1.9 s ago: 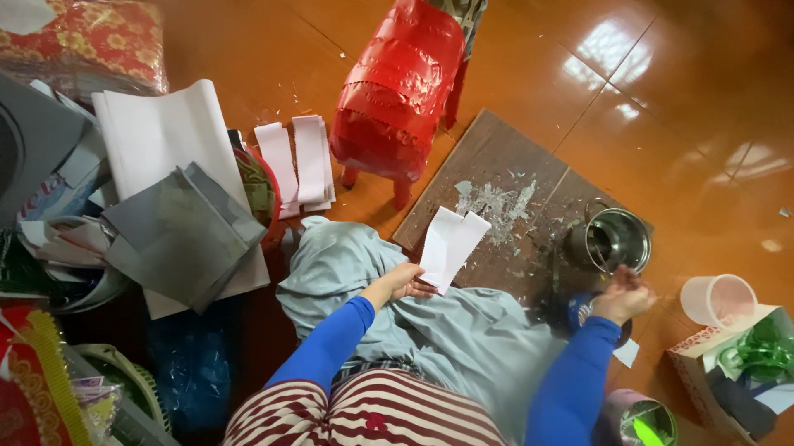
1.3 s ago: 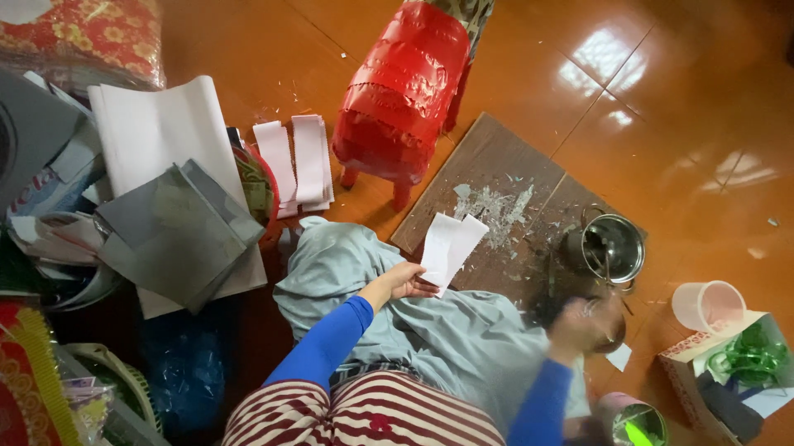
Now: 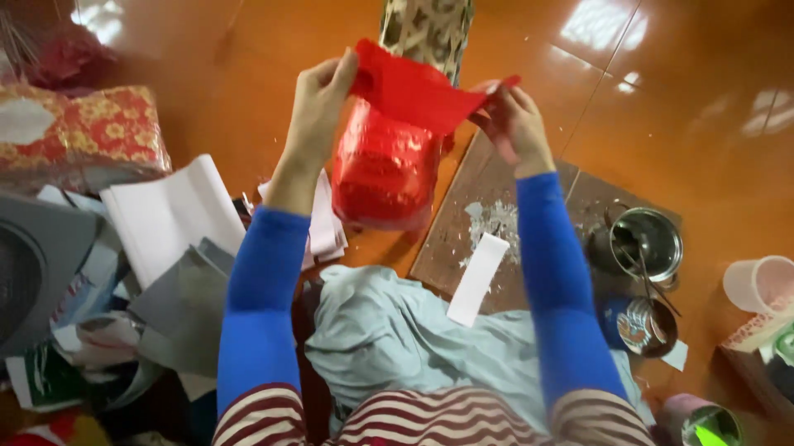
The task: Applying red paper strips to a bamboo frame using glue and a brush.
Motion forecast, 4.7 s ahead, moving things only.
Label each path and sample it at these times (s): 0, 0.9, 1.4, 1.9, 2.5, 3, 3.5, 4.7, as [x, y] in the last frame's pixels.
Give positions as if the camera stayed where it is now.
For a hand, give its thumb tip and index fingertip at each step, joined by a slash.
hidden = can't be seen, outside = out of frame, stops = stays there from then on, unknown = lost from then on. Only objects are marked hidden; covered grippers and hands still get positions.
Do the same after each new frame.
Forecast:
bamboo horse frame with red paper: [403, 124] [433, 85] [447, 131] [446, 156] [459, 167] [424, 177] [405, 184] [523, 25]
red paper strip with white back: [422, 93] [436, 80] [449, 130] [459, 167] [467, 180] [438, 197] [418, 212] hidden
left hand: [355, 59]/[374, 70] [384, 62]/[391, 79] [397, 123]/[415, 125] [400, 136]/[421, 135] [360, 169]/[388, 164] [411, 171]/[444, 165] [393, 202]/[429, 197] [392, 188]/[393, 173]
right hand: [502, 84]/[488, 91] [483, 95]/[461, 82] [505, 131]/[478, 115] [517, 164]/[494, 144] [529, 164]/[496, 177] [488, 207]/[482, 166] [466, 217]/[462, 172] [529, 27]/outside

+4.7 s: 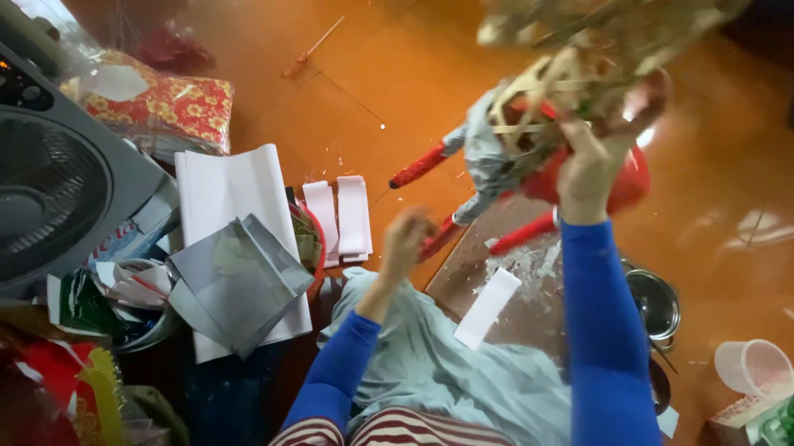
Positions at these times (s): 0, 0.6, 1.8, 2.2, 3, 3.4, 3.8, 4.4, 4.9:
bamboo horse frame with red paper: [564, 111] [451, 131] [425, 131] [427, 113] [435, 121] [386, 174] stops
glue brush sticks: [661, 353] [661, 353] [661, 353] [661, 353] [661, 353] [661, 353] [661, 353] [666, 325] [632, 334]
red paper strip with white back: [488, 307] [488, 307] [488, 307] [488, 307] [488, 307] [481, 305] [474, 322] [466, 309] [467, 310]
left hand: [427, 223]/[430, 211] [397, 228]/[386, 219] [386, 225]/[374, 200] [402, 173]/[373, 129] [395, 194]/[370, 147] [392, 265]/[391, 257] [462, 325]/[462, 335] [450, 335]/[453, 324] [452, 334]/[455, 324]
right hand: [574, 111]/[663, 82] [531, 156]/[522, 153] [507, 154]/[506, 128] unknown

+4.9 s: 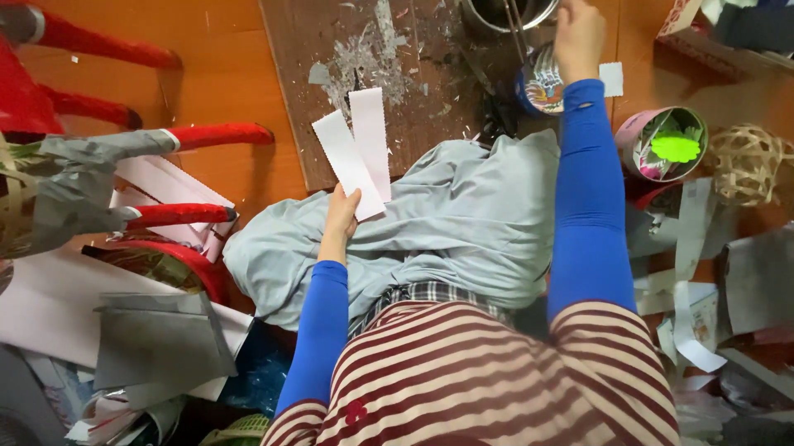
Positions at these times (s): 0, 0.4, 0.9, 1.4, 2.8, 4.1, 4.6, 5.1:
glue brush sticks: [516, 35] [513, 31] [516, 34] [517, 27] [506, 56] [348, 228] [390, 223] [323, 158]
red paper strip with white back: [347, 164] [351, 164] [352, 163] [352, 160] [349, 146] [345, 141] [341, 149] [339, 157]
left hand: [360, 190]/[358, 176] [361, 191]/[359, 177] [362, 187]/[360, 174] [363, 185]/[361, 172] [358, 180]/[349, 155] [360, 170]/[366, 166] [355, 173]/[366, 165] [353, 180]/[363, 174]
right hand: [561, 12]/[558, 11] [523, 47]/[522, 56] [534, 53]/[529, 63] [519, 69]/[517, 75] [532, 74]/[520, 81] [412, 257]/[401, 235] [426, 234]/[415, 215] [365, 162]/[361, 158]

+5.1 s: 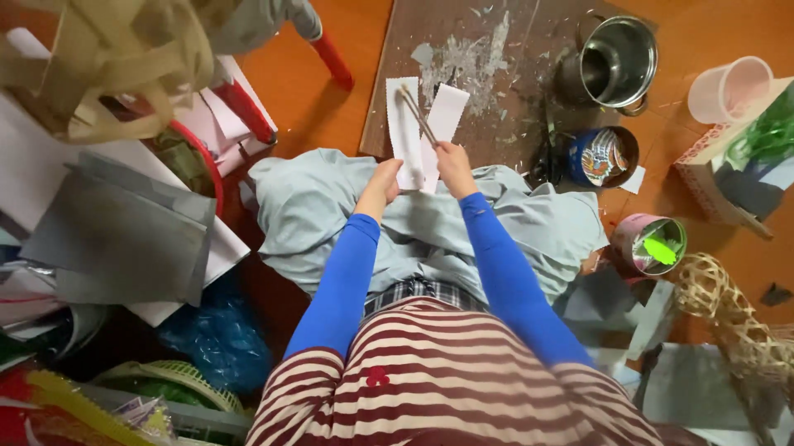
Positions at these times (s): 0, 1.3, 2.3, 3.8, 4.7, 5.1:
bamboo horse frame with red paper: [136, 62] [136, 62] outside outside outside outside
glue brush sticks: [419, 118] [592, 109] stops
red paper strip with white back: [404, 130] [396, 140] outside outside [248, 9] [248, 9]
red paper strip with white back: [444, 121] [444, 121] [444, 121] [444, 121] [428, 123] [417, 144]
left hand: [404, 157]/[413, 156] [406, 142]/[393, 114] outside outside [353, 126]/[359, 127] [398, 146]/[407, 153]
right hand: [438, 143]/[433, 138] [417, 134]/[410, 128] outside outside [416, 152]/[425, 145] [408, 170]/[405, 165]

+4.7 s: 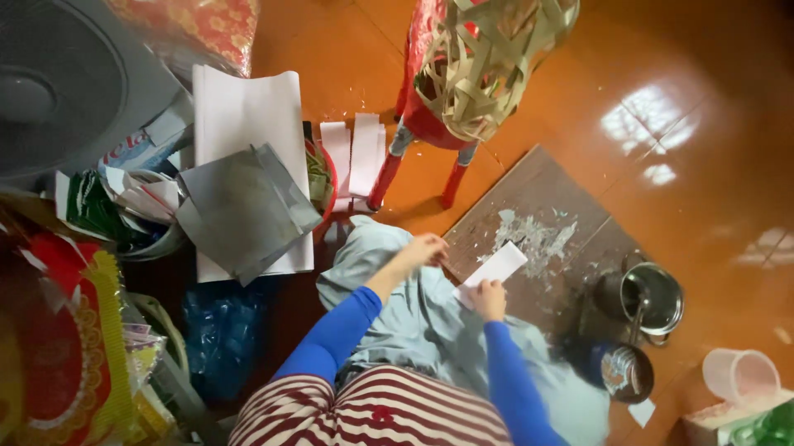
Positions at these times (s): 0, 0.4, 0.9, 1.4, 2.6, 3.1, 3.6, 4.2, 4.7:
glue brush sticks: [635, 325] [635, 325] [622, 309] [637, 325] [502, 272] [488, 303] [482, 322] [501, 245] [507, 276]
red paper strip with white back: [494, 271] [484, 280] [468, 271] [464, 268] [475, 264] [473, 260] [474, 262] [471, 262] [481, 272]
left hand: [441, 242]/[445, 244] [466, 274]/[468, 284] [461, 288]/[466, 285] [453, 292]/[460, 284] [469, 285]/[476, 281] [464, 279]/[472, 283] [465, 279]/[471, 283] [462, 279]/[469, 284] [475, 286]/[483, 287]
right hand: [472, 287]/[481, 287] [464, 297]/[462, 292] [593, 309]/[605, 304] [628, 340]/[631, 343] [507, 312]/[509, 298] [494, 356]/[500, 329] [497, 380]/[498, 354] [502, 280]/[508, 268] [507, 281]/[517, 272]

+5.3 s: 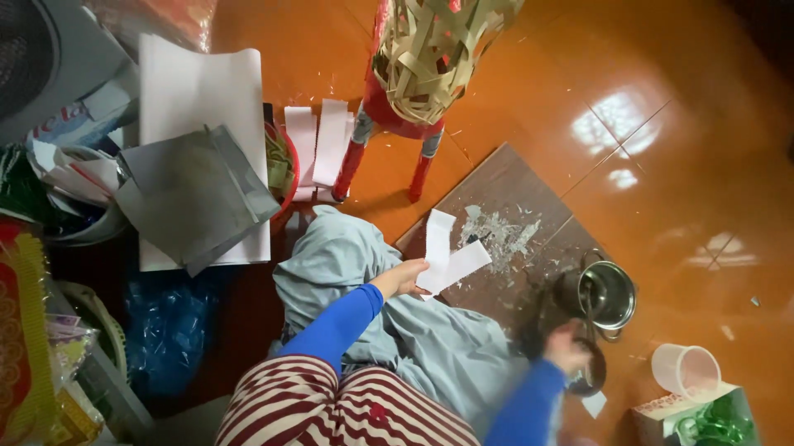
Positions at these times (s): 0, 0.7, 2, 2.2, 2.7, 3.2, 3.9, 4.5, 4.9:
bamboo horse frame with red paper: [419, 68] [419, 68] [433, 1] outside [433, 26] [435, 7] [427, 25] [397, 80] [397, 80]
glue brush sticks: [589, 320] [581, 305] stops
red paper strip with white back: [435, 248] [431, 228] [390, 93] [387, 96] [384, 84] [393, 85] [382, 73] hidden hidden
red paper strip with white back: [464, 263] [464, 263] [464, 263] [464, 263] [464, 263] [464, 263] [464, 263] [455, 249] [449, 244]
left hand: [433, 262]/[441, 262] [430, 234]/[431, 206] [378, 35]/[384, 42] [384, 36]/[390, 38] [382, 34]/[393, 14] [370, 41]/[387, 24] [366, 32]/[392, 21] [364, 187]/[371, 193] [427, 246]/[430, 257]
right hand: [579, 313]/[574, 305] [448, 228]/[445, 220] [471, 59]/[472, 40] [470, 53]/[472, 33] [467, 87]/[472, 68] [448, 95]/[447, 76] [435, 95]/[449, 74] [430, 265]/[442, 250] [429, 264]/[436, 252]

